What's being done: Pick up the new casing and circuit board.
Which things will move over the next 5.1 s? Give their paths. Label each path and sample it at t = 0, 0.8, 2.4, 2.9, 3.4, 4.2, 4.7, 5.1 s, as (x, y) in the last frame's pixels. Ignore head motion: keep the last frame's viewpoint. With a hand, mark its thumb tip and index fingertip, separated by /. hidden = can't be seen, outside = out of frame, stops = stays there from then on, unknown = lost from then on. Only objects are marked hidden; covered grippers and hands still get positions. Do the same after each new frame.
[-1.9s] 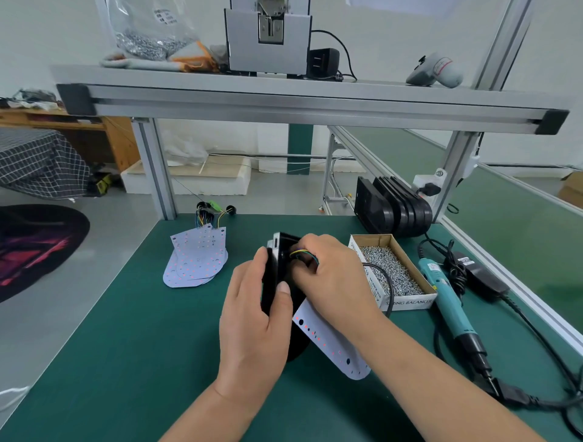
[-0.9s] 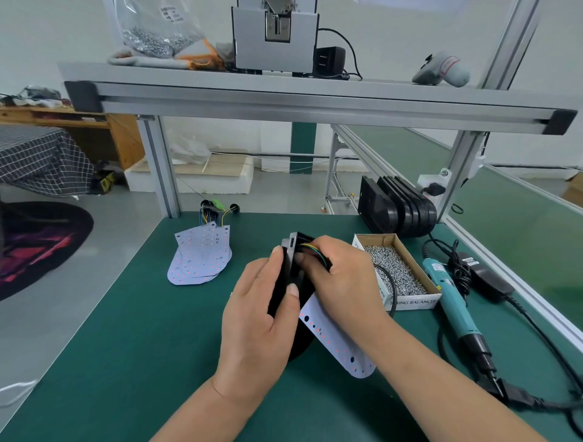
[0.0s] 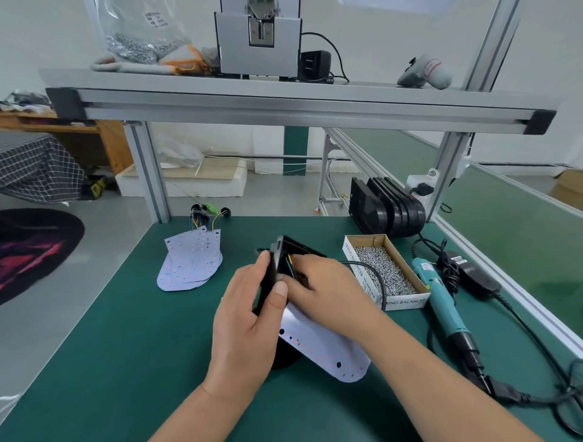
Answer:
black plastic casing: (284, 299) (300, 298) (290, 308) (269, 299) (295, 318) (274, 313) (249, 310) (258, 319)
white LED circuit board with cable: (321, 341) (310, 299) (288, 310) (269, 299) (294, 319) (276, 314) (270, 300) (266, 288)
left hand: (278, 284)/(272, 251) (289, 291)/(258, 253) (275, 287)/(262, 265) (261, 279)/(249, 264) (282, 291)/(282, 275) (262, 278)/(269, 275) (242, 281)/(260, 281) unknown
right hand: (277, 274)/(296, 285) (326, 246)/(323, 231) (293, 289)/(301, 300) (290, 297)/(268, 289) (310, 283)/(311, 270) (356, 244)/(347, 253) (360, 260)/(362, 264) (323, 282)/(307, 265)

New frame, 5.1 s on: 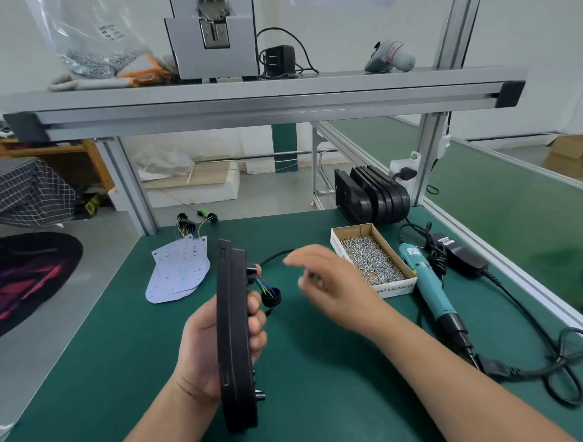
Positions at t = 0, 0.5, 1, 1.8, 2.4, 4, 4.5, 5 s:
black plastic casing: (239, 323) (250, 336) (267, 326) (265, 325) (268, 327) hidden hidden (276, 353)
white LED circuit board with cable: (245, 292) (235, 276) (266, 326) (264, 325) (262, 329) hidden hidden (263, 291)
right hand: (306, 279)/(289, 264) (283, 292)/(278, 307) (290, 307)/(305, 327) (290, 315)/(310, 333) (298, 313)/(320, 323) (304, 296)/(313, 310) (307, 293)/(315, 304) (317, 304)/(316, 311)

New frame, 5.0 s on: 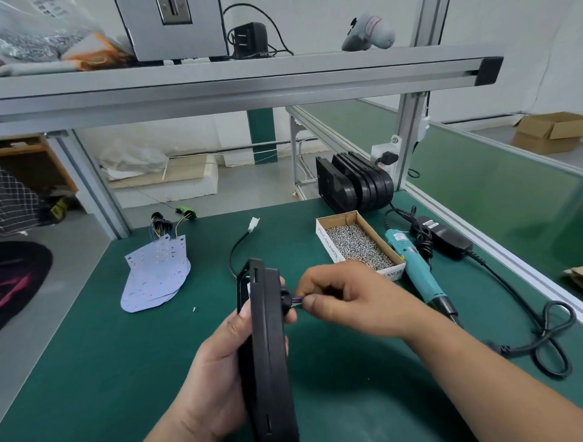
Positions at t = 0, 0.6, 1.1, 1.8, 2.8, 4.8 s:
black plastic casing: (268, 357) (275, 364) (273, 366) (279, 379) (293, 396) hidden
white LED circuit board with cable: (249, 292) (268, 357) (271, 365) (278, 382) (297, 402) hidden
left hand: (259, 315)/(283, 293) (259, 332)/(277, 297) (260, 322)/(275, 297) (268, 333)/(282, 292) (278, 356)/(294, 315) unknown
right hand: (307, 300)/(307, 308) (301, 290)/(296, 292) (297, 297)/(285, 298) (291, 299)/(304, 298) (302, 286)/(307, 293) (281, 303)/(274, 291)

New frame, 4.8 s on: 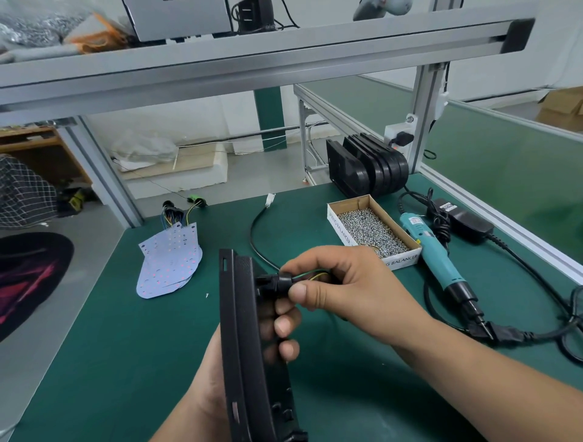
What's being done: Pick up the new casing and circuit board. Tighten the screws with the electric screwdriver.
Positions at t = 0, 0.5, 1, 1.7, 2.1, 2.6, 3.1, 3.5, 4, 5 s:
black plastic casing: hidden hidden (269, 344) (276, 342) (288, 343) (295, 348) (285, 332) (285, 337) (291, 333) (284, 334)
white LED circuit board with cable: hidden hidden hidden (271, 345) (290, 346) (292, 354) (276, 340) (276, 347) (286, 343) (271, 369)
teal electric screwdriver: (438, 262) (438, 262) (438, 262) (438, 262) (438, 262) (438, 262) (438, 262) (438, 262) (443, 270) (483, 228)
right hand: (292, 289)/(285, 277) (292, 287)/(286, 281) (293, 289)/(295, 290) (360, 295)/(358, 304) (322, 260)/(315, 271) (303, 271)/(288, 267) (352, 297)/(355, 292) (330, 250)/(325, 236) (407, 226)/(422, 222) (487, 227)/(454, 221)

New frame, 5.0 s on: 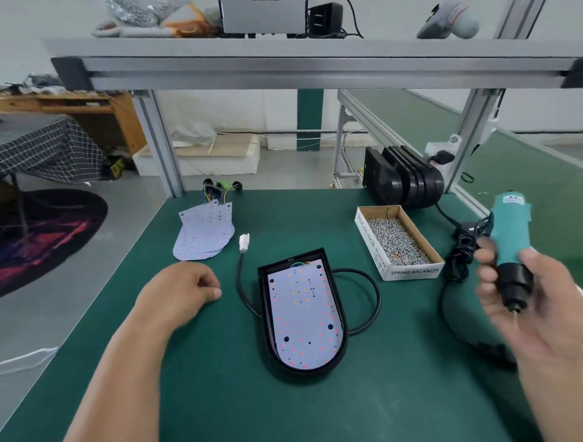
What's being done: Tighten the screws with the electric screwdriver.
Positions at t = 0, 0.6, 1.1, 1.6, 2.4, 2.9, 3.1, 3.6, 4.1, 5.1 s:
teal electric screwdriver: (513, 248) (481, 251) (371, 232) (376, 244) (381, 245) (369, 247) (361, 249) (368, 245) (380, 251) (301, 294)
small silver screw: hidden hidden (318, 293) (321, 298) (321, 305) (318, 306) (318, 309) (320, 305) (321, 300) (319, 334)
left hand: (215, 291)/(214, 292) (271, 270)/(270, 261) (314, 297)/(317, 290) (317, 304)/(318, 296) (316, 313)/(317, 298) (314, 312)/(319, 297) (313, 313)/(321, 298) (316, 310)/(322, 290) (318, 304)/(321, 280) (303, 287)/(279, 275)
right hand: (516, 252)/(484, 241) (498, 201)/(448, 217) (381, 198)/(368, 190) (388, 201)/(391, 207) (384, 205)/(391, 211) (370, 210)/(378, 210) (366, 210)/(372, 214) (374, 210)/(381, 215) (376, 217)/(384, 222) (334, 240)/(341, 232)

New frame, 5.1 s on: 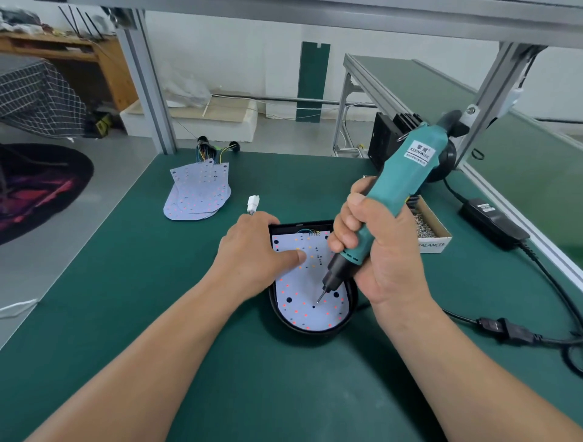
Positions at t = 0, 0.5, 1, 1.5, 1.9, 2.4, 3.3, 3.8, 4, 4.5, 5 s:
black plastic casing: (312, 277) (312, 278) (313, 278) (326, 281) stops
white LED circuit board with cable: (310, 280) (304, 282) (307, 281) (327, 284) stops
teal electric screwdriver: (385, 206) (369, 203) (372, 206) (469, 183) (535, 208) (544, 215) (539, 213) (487, 193) (459, 190) stops
small silver screw: (318, 302) (315, 305) (316, 305) (327, 311) hidden hidden hidden hidden hidden hidden hidden
small silver screw: hidden hidden hidden hidden hidden hidden hidden hidden (336, 242) (344, 251) (345, 252)
left hand: (304, 254)/(278, 240) (302, 255)/(277, 241) (305, 258)/(276, 244) (321, 256)/(301, 233) (314, 215)/(312, 203) (406, 225)/(396, 229) (398, 186)/(398, 198) (320, 224)/(323, 222) (334, 247)/(338, 242) (344, 258)/(353, 248) (344, 260)/(351, 249)
right hand: (345, 201)/(354, 193) (311, 226)/(320, 213) (319, 225)/(313, 203) (447, 155)/(440, 155) (533, 174)/(529, 183) (545, 184)/(544, 189) (535, 182)/(538, 190) (477, 162)/(480, 166) (450, 158)/(450, 163) (443, 159)/(444, 161) (438, 163)/(446, 161)

